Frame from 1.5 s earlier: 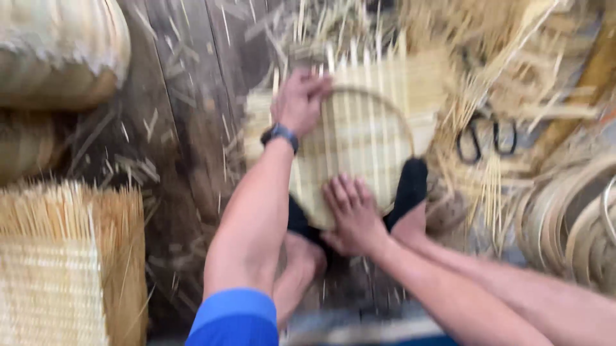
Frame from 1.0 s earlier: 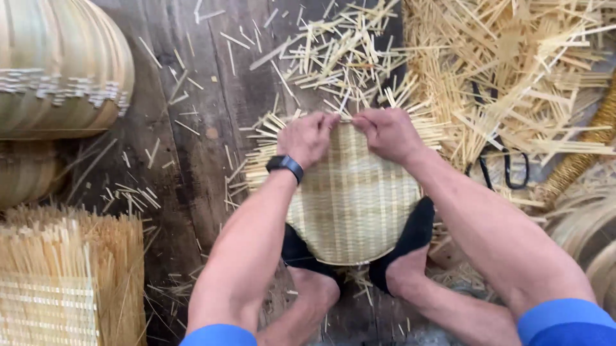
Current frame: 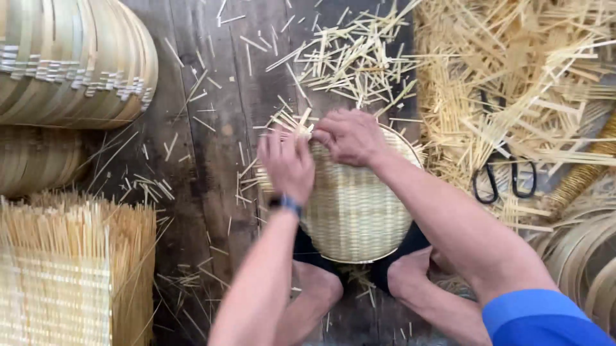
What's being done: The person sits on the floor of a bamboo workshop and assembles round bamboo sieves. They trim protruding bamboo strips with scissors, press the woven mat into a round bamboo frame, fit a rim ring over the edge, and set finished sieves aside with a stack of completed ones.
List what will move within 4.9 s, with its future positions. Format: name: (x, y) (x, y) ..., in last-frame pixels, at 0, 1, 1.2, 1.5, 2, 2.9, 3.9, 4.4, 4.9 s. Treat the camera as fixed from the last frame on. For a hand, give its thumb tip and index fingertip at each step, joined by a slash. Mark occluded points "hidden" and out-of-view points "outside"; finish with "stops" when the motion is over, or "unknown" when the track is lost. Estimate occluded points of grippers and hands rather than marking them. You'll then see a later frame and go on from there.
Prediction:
round woven bamboo sieve: (358, 194) (362, 199) (361, 185) (355, 183) (372, 157) (369, 186) (361, 190) stops
dark round wooden mold: hidden hidden hidden hidden hidden (370, 180) (361, 188) stops
large black scissors: (499, 154) (499, 154) (499, 154) (499, 154) (499, 154) (499, 154) (490, 153) (530, 233) (553, 66)
left hand: (301, 137)/(296, 127) (298, 144)/(303, 152) (277, 158)/(283, 173) (283, 173)/(279, 170) (275, 157)/(279, 152) (358, 198)/(323, 172) (388, 194)/(370, 153) (390, 195)/(368, 158) (388, 193)/(362, 158)
right hand: (311, 134)/(320, 133) (314, 131)/(321, 124) (409, 173)/(403, 161) (515, 252)/(522, 233) (470, 150)/(458, 161) (378, 184)/(358, 152) (491, 191)/(508, 172) (539, 245)/(553, 236) (538, 81)/(569, 93)

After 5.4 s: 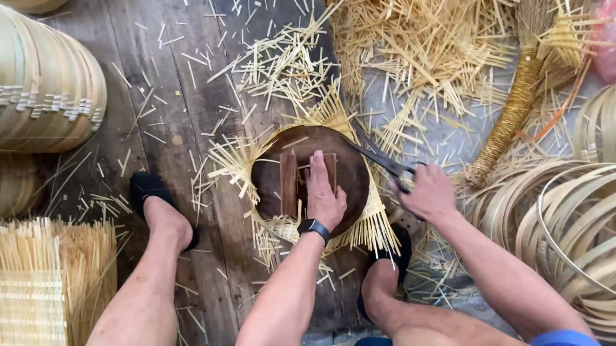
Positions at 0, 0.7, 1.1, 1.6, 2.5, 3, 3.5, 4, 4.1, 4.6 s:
round woven bamboo sieve: (310, 183) (312, 184) (311, 196) (310, 188) (308, 193) stops
dark round wooden mold: (310, 182) (312, 182) (311, 193) (310, 186) (308, 192) stops
large black scissors: (390, 167) (397, 149) (393, 156) (393, 146) (387, 149) (395, 151) (382, 155) (389, 152) (391, 152) (398, 157)
left hand: (337, 187)/(317, 150) (333, 205)/(328, 161) (323, 216)/(336, 177) (317, 218)/(338, 192) (343, 180)/(293, 179) (348, 203)/(304, 177) (341, 213)/(303, 178) (335, 224)/(312, 177) (335, 221)/(312, 177) (325, 226)/(324, 187)
right hand: (391, 185)/(416, 178) (410, 157)/(417, 151) (412, 162)/(415, 156) (409, 150)/(417, 144) (406, 156)/(410, 149) (410, 156)/(418, 153) (401, 156)/(410, 160) (406, 152)/(412, 148) (400, 152)/(412, 148) (398, 159)/(411, 149)

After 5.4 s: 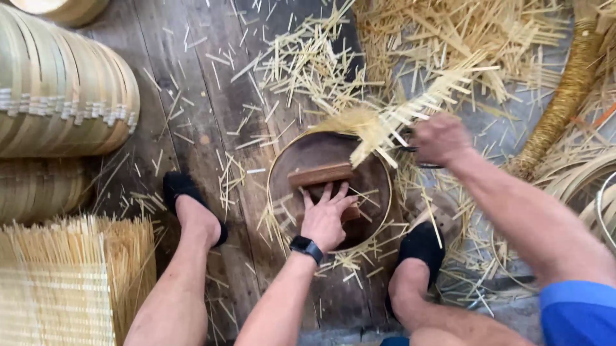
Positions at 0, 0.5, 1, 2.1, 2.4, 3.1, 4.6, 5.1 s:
round woven bamboo sieve: (330, 190) (336, 191) (332, 192) (342, 193) (346, 193) (346, 193) (341, 170) (346, 176)
dark round wooden mold: (330, 190) (336, 191) (332, 192) (340, 193) (344, 193) (344, 193) (341, 170) (346, 176)
large black scissors: (408, 140) (429, 142) (393, 138) (524, 61) (461, 119) (459, 124) stops
left hand: (335, 226)/(354, 199) (336, 229)/(356, 216) (325, 234)/(338, 224) (313, 145)/(303, 133) (345, 131)/(333, 127) (313, 126)/(308, 132) (325, 228)/(315, 229) (311, 210)/(304, 213)
right hand: (428, 140)/(432, 143) (421, 153)/(450, 146) (430, 146)/(437, 143) (500, 77)/(521, 94) (451, 156)/(478, 137) (386, 206)/(410, 179) (401, 182)/(406, 180) (402, 177)/(414, 164)

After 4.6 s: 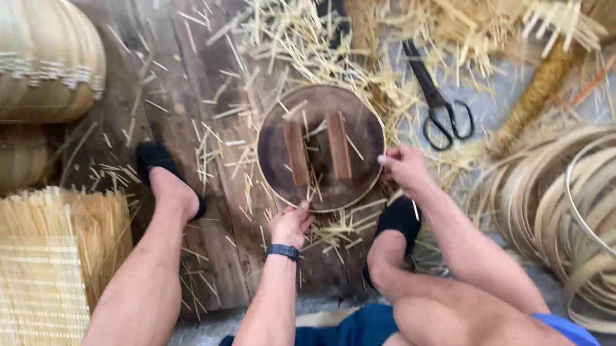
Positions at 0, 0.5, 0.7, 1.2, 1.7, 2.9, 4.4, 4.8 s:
round woven bamboo sieve: (321, 147) (326, 152) (316, 149) (333, 98) (330, 92) (324, 141) outside outside
dark round wooden mold: (321, 147) (325, 152) (314, 151) (333, 132) (343, 133) hidden (308, 153) (293, 158)
left hand: (305, 206)/(295, 207) (290, 187)/(283, 191) (264, 174)/(263, 178) (315, 139)/(295, 106) (287, 107)/(281, 77) (237, 109)/(176, 111) outside outside
right hand: (381, 158)/(385, 157) (381, 151)/(393, 139) (306, 156)/(320, 131) (327, 135)/(333, 113) (344, 141)/(345, 122) (395, 188)/(381, 197) (392, 195)/(391, 181) (389, 195)/(388, 181)

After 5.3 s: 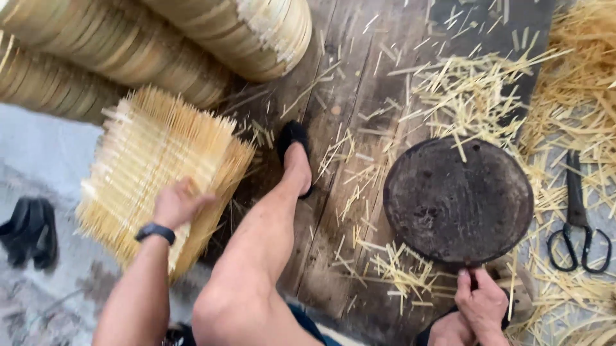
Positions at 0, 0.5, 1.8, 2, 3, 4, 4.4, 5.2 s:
dark round wooden mold: (458, 201) (496, 225) hidden hidden hidden hidden hidden hidden
square woven bamboo mat: (154, 178) (382, 147) (458, 204) (450, 203) (461, 206) stops
thin bamboo rim ring: hidden hidden hidden hidden outside (473, 187) (443, 193) (444, 200)
left hand: (213, 202)/(183, 182) (353, 198)/(347, 184) (375, 182)/(371, 172) (369, 180)/(366, 173) outside (387, 139)/(391, 142) (378, 174)/(375, 161) (377, 188)/(373, 179)
right hand: (463, 271)/(467, 268) (504, 273)/(488, 275) (506, 237)/(506, 232) (522, 244)/(532, 240) outside (577, 216)/(583, 205) (515, 217)/(528, 201) (519, 219)/(528, 220)

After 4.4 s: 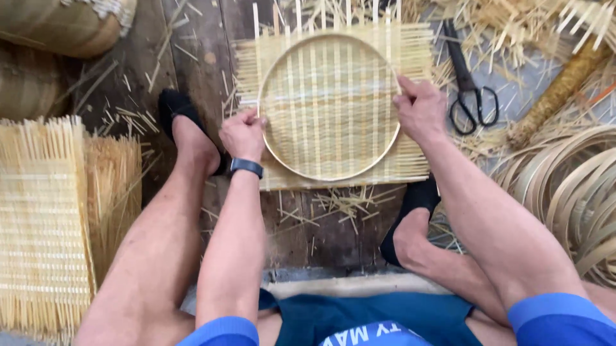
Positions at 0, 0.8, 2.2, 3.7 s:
square woven bamboo mat: (332, 106) (332, 106) (345, 97) (340, 107)
thin bamboo rim ring: (330, 107) (335, 113) (348, 106) (339, 120)
left hand: (263, 119)/(254, 107) (272, 134)/(264, 126) (319, 39)/(320, 38) (325, 44)/(315, 62)
right hand: (397, 98)/(401, 77) (401, 97)/(409, 95) (332, 187)/(320, 139) (345, 52)/(345, 56)

